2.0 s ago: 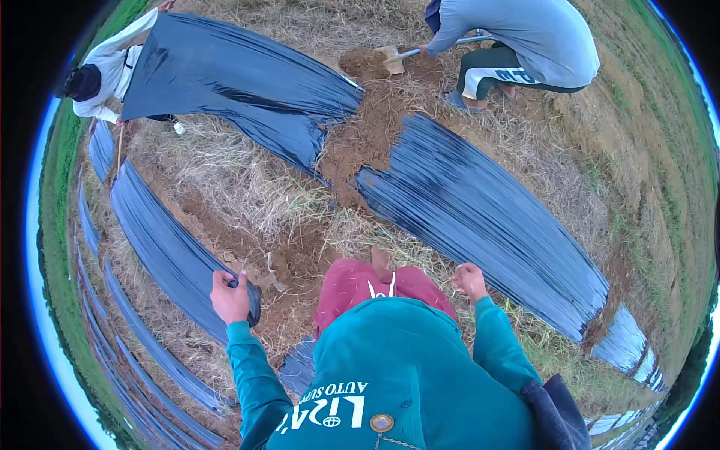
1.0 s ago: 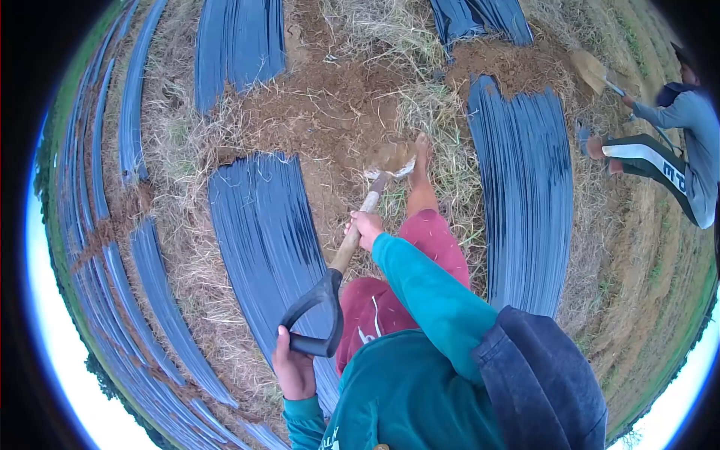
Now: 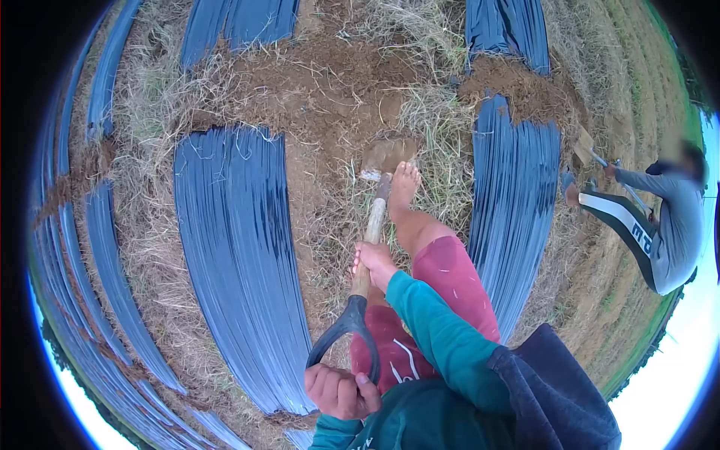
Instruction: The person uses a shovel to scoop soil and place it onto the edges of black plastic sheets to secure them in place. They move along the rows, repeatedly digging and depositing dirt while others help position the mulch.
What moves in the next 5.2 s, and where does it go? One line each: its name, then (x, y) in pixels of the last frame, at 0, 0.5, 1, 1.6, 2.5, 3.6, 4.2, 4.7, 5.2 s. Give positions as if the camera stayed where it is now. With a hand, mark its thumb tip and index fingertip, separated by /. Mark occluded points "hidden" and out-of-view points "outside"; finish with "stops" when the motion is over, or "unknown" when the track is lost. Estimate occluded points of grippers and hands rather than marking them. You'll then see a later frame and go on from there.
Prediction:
wooden shovel with black D-grip: (372, 234) (377, 262) (367, 240) (345, 225) (365, 231) (386, 184) (365, 176) (470, 144) (534, 74)
left hand: (357, 374)/(354, 383) (378, 357)/(373, 362) (357, 343)/(352, 346) (325, 320)/(319, 325) (329, 323)/(341, 323) (364, 272)/(375, 275) (339, 287)/(335, 290) (382, 226)/(392, 234) (328, 89)/(325, 127)
right hand: (357, 244)/(356, 247) (364, 264)/(366, 267) (358, 244)/(359, 249) (338, 232)/(338, 236) (361, 246)/(373, 240) (380, 174)/(381, 176) (364, 144)/(366, 145) (479, 124)/(491, 126) (547, 76)/(541, 89)

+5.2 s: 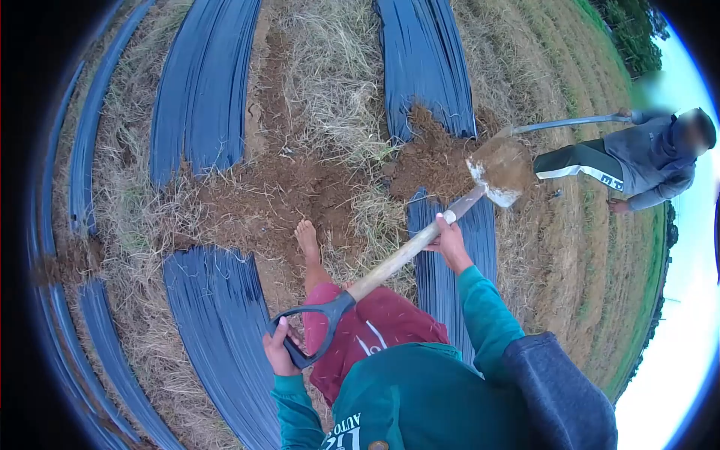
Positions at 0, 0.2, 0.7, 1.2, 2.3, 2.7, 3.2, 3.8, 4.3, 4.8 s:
wooden shovel with black D-grip: (412, 247) (356, 180) (242, 88) (285, 62) (324, 49) (300, 73) (326, 92) (376, 104) (455, 115) (415, 129)
left hand: (285, 318)/(289, 335) (265, 281)/(231, 288) (213, 88)/(202, 92) (260, 47)/(247, 52) (320, 32)/(300, 40) (295, 67)/(276, 69) (311, 110)/(291, 104) (345, 102)/(337, 93) (434, 92)/(428, 84) (406, 125)/(388, 108)
right hand: (436, 220)/(435, 226) (409, 269)/(425, 279) (399, 264)/(404, 283) (422, 209)/(425, 228) (436, 218)/(434, 226) (424, 248)/(421, 258) (403, 327)/(399, 329) (432, 278)/(435, 278) (454, 306)/(453, 306) (472, 315)/(467, 319)

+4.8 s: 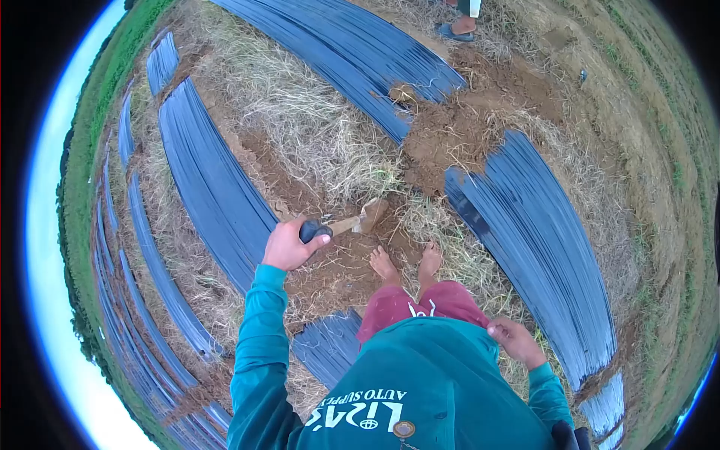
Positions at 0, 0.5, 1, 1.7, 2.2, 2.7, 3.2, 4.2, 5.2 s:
wooden shovel with black D-grip: (341, 226) (335, 223) (329, 219) (344, 243) (372, 267) (368, 289) (371, 269) stops
left hand: (327, 238)/(312, 228) (301, 234)/(283, 215) (287, 221)/(264, 205) (345, 274)/(327, 275) (375, 312)/(363, 304) (372, 369)/(360, 368) (368, 312)/(359, 305) (416, 404)/(416, 402) (477, 373)/(476, 365)
right hand: (489, 332)/(490, 333) (500, 313)/(502, 312) (508, 306)/(510, 304) (521, 284)/(523, 283) (498, 266)/(500, 264) (354, 286)/(353, 290) (456, 269)/(453, 270) (456, 405)/(456, 401) (504, 368)/(507, 363)

